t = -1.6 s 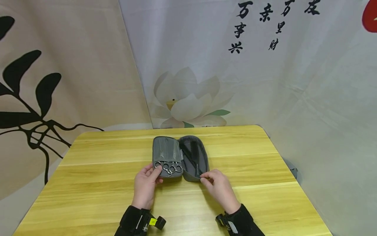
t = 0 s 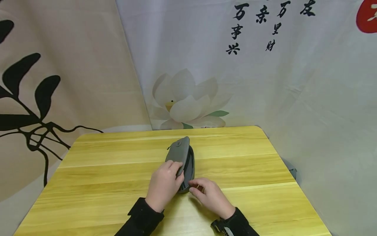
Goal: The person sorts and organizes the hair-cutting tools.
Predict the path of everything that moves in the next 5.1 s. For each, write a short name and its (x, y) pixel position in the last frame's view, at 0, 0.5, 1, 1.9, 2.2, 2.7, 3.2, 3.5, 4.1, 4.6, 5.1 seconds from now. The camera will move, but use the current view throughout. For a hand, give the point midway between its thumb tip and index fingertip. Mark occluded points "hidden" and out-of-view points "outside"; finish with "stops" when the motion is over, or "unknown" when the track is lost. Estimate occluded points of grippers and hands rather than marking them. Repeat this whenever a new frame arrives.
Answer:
gray zippered tool case: (180, 165) (180, 166) (180, 167) (179, 172) (178, 174) (179, 175) (178, 175) (179, 176) (179, 176) (179, 177) (179, 179)
left hand: (180, 168) (187, 182) (166, 164) (165, 173) (164, 170) (165, 172) stops
right hand: (187, 186) (187, 186) (189, 181) (189, 185) (189, 187) (192, 186) (188, 161) (177, 150) (159, 157) stops

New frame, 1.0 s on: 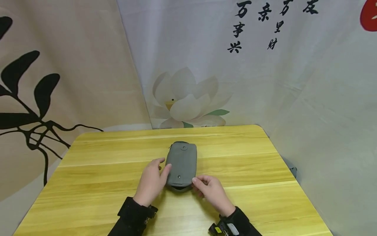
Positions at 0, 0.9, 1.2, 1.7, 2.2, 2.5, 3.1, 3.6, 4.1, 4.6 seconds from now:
gray zippered tool case: (181, 167) (180, 171) (179, 173) (180, 174) (179, 174) (180, 175) (180, 176) (180, 176) (180, 179) (180, 180)
left hand: (167, 163) (166, 172) stops
right hand: (190, 180) (190, 184) (190, 186) (193, 185) (188, 160) (178, 149) (160, 156) (162, 155) (161, 154) (161, 151)

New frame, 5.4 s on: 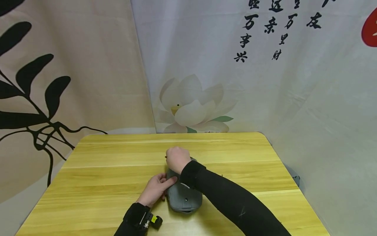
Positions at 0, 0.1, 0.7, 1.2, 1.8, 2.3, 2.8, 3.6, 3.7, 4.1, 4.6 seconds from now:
left hand: (172, 178) (173, 178) (173, 178) (170, 169) stops
right hand: (166, 160) (166, 160) (165, 158) (162, 162) (166, 160) (171, 159) (181, 159) (192, 159) (194, 159) (188, 158) (190, 161)

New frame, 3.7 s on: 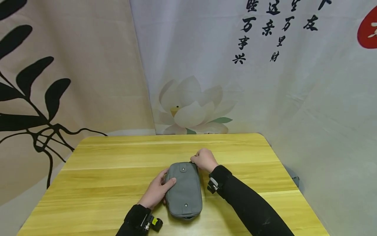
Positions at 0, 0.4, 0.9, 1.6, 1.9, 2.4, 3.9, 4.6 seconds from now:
right hand: (194, 160) (188, 159) (189, 162) (193, 164) (195, 166) (196, 169) (197, 177) (198, 184)

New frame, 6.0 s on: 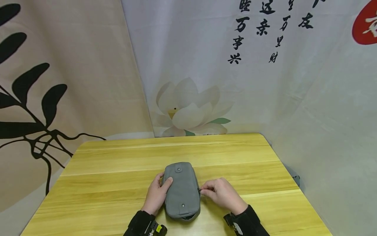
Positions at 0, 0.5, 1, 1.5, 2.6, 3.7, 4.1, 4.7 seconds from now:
gray zippered tool case: (181, 191) (181, 189) (181, 187) (181, 185) (184, 183) stops
left hand: (166, 173) (164, 173) (163, 173) (163, 172) (186, 200) stops
right hand: (198, 193) (198, 194) (200, 197) (200, 198) (204, 186) (204, 193) (203, 194) (203, 200)

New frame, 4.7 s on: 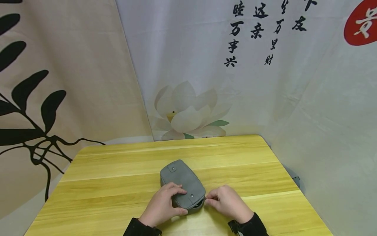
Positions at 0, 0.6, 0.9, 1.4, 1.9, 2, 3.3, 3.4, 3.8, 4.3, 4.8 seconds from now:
left hand: (185, 202) (185, 203) (186, 202) (184, 202) (180, 200) (180, 200) (181, 216) (182, 216) (184, 220) (184, 218) (179, 215)
right hand: (202, 203) (199, 209) (196, 212) (192, 216) (192, 216) (191, 217) (184, 223) (184, 223) (183, 221) (183, 216) (186, 204)

